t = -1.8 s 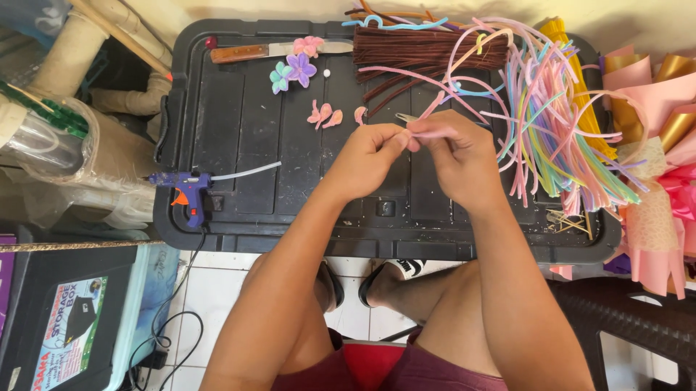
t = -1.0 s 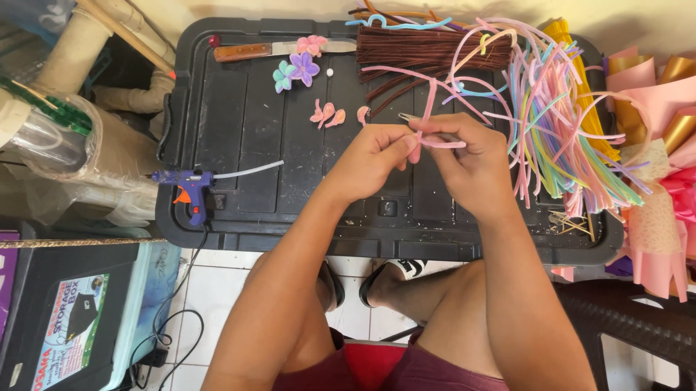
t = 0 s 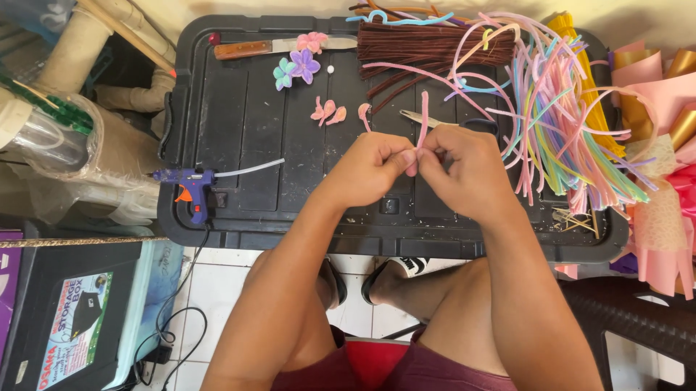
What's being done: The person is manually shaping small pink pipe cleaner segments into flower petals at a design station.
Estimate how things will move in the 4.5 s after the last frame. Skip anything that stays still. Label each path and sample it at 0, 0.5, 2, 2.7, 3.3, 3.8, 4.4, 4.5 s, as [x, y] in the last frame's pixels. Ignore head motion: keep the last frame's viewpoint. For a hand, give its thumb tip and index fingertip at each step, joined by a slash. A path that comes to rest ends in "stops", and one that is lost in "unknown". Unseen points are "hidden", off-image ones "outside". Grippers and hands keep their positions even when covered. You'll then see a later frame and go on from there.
pink pipe cleaner petal: [416, 156] [423, 141] [411, 142] [413, 134] [386, 161] stops
left hand: [412, 154]/[416, 176] [417, 137]/[422, 155] [405, 135]/[414, 130] [409, 133]/[409, 128] [381, 160]/[375, 161] [382, 158]/[370, 157] [375, 161]/[369, 160] [373, 160]/[371, 160]
right hand: [419, 150]/[423, 164] [430, 134]/[424, 127] [425, 137]/[421, 133] [418, 131]/[417, 127] [398, 160]/[399, 155] [405, 157]/[398, 154] [401, 146]/[399, 145] [400, 151]/[395, 142]

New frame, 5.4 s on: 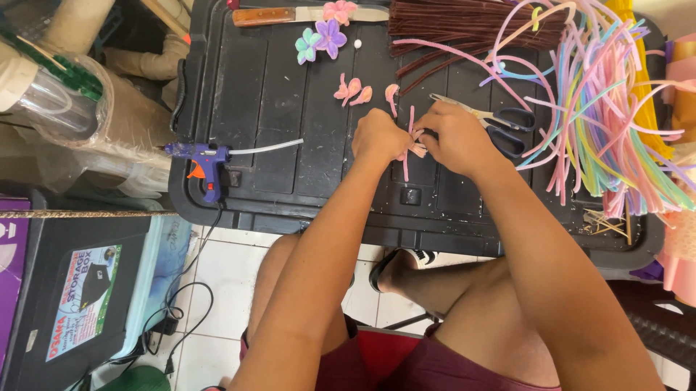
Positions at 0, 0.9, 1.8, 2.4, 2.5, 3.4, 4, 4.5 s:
left hand: [401, 147]/[399, 145] [402, 146]/[400, 146] [408, 143]/[404, 146] [408, 147]/[396, 140] [405, 147]/[398, 146] [413, 141]/[396, 136] [409, 139]/[395, 134] [400, 142]/[408, 128]
right hand: [423, 136]/[419, 132] [424, 142]/[418, 132] [423, 141]/[416, 130] [422, 130]/[415, 133] [420, 148]/[413, 132] [423, 149]/[421, 147] [426, 149]/[424, 148] [424, 138]/[421, 140]

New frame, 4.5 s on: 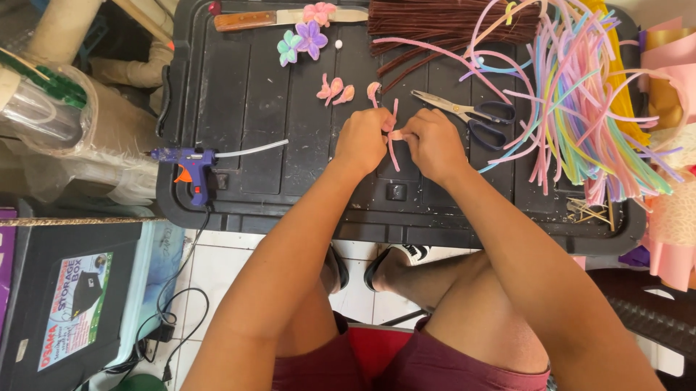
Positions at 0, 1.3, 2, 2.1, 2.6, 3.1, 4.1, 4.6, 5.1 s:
pink pipe cleaner petal: [395, 135] [409, 133] [407, 138] [407, 137] [397, 127] stops
left hand: [383, 139]/[389, 125] [398, 145]/[403, 144] [389, 164]/[397, 147] [391, 163]/[397, 151] [388, 146]/[391, 134] [386, 146]/[393, 129] [385, 164]/[390, 120] [386, 153]/[394, 122] [387, 156]/[396, 122]
right hand: [406, 134]/[403, 136] [403, 153]/[401, 118] [413, 140]/[409, 133] [411, 140]/[411, 135] [404, 133]/[401, 117] [405, 136]/[396, 107] [404, 127]/[403, 129] [406, 135]/[400, 121] [401, 128]/[409, 128]

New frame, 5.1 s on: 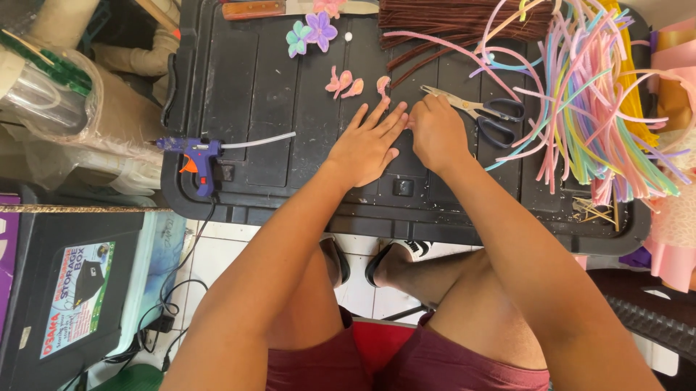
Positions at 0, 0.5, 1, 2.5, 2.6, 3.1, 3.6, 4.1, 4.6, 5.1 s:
pink pipe cleaner petal: [408, 122] [395, 119] [383, 162] [425, 111] [426, 109] [427, 104] [432, 108] [435, 107] [400, 119] [401, 118]
left hand: [396, 150]/[406, 117] [376, 106]/[376, 86] [393, 160]/[390, 169] [418, 112]/[424, 131] [420, 114]/[426, 132] [419, 108]/[427, 117] [429, 110]/[438, 119] [428, 110]/[432, 117] [385, 118]/[385, 120] [390, 114]/[385, 119]
right hand: [410, 123]/[418, 123] [408, 117]/[416, 123] [396, 155]/[403, 160] [427, 99]/[419, 105] [430, 97]/[423, 104] [446, 97]/[432, 95] [437, 106]/[422, 93] [447, 91]/[444, 97] [436, 105]/[442, 90] [407, 128]/[400, 108]

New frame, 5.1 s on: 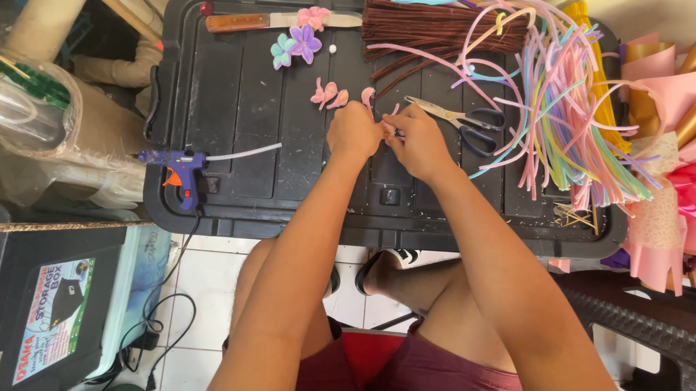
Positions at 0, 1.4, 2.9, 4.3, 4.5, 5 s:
left hand: [375, 125]/[371, 129] [383, 126]/[370, 126] [383, 127]/[372, 129] [385, 132]/[367, 127] [389, 132]/[367, 127] [363, 98]/[369, 102]
right hand: [393, 139]/[385, 118] [397, 139]/[390, 118] [398, 132]/[395, 132] [393, 129]/[400, 133] [393, 128]/[403, 132] [397, 126]/[397, 131]

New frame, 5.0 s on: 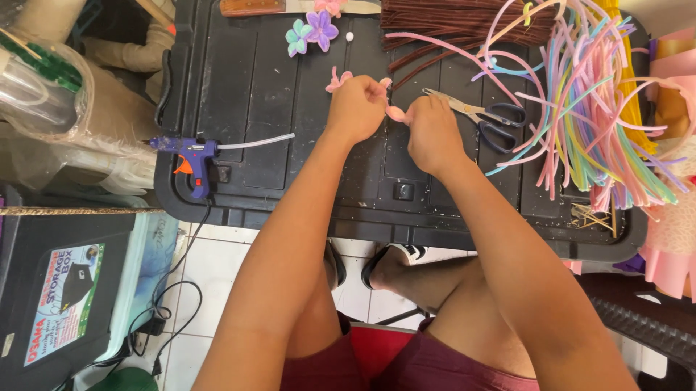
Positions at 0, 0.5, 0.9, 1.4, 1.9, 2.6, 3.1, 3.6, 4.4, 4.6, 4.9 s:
pink pipe cleaner petal: [397, 113] [420, 123] [423, 148] [431, 147] [438, 100] [440, 100] [449, 97] [439, 97] [463, 103] [467, 99] [469, 103]
left hand: [382, 89]/[387, 94] [428, 122]/[435, 106] [414, 146]/[421, 145] [419, 148]/[417, 158] [438, 97]/[446, 111] [438, 98]/[443, 123] [446, 104]/[451, 124] [431, 97]/[444, 101] [457, 106]/[467, 113] [463, 104]/[470, 109] [434, 78]/[463, 102]
right hand: [414, 119]/[413, 125] [420, 132]/[415, 145] [418, 149]/[416, 163] [438, 148]/[433, 160] [442, 100]/[444, 97] [450, 92]/[448, 93] [460, 85]/[454, 93] [453, 94]/[441, 81] [464, 93]/[468, 100] [474, 84]/[474, 94] [494, 87]/[489, 92]

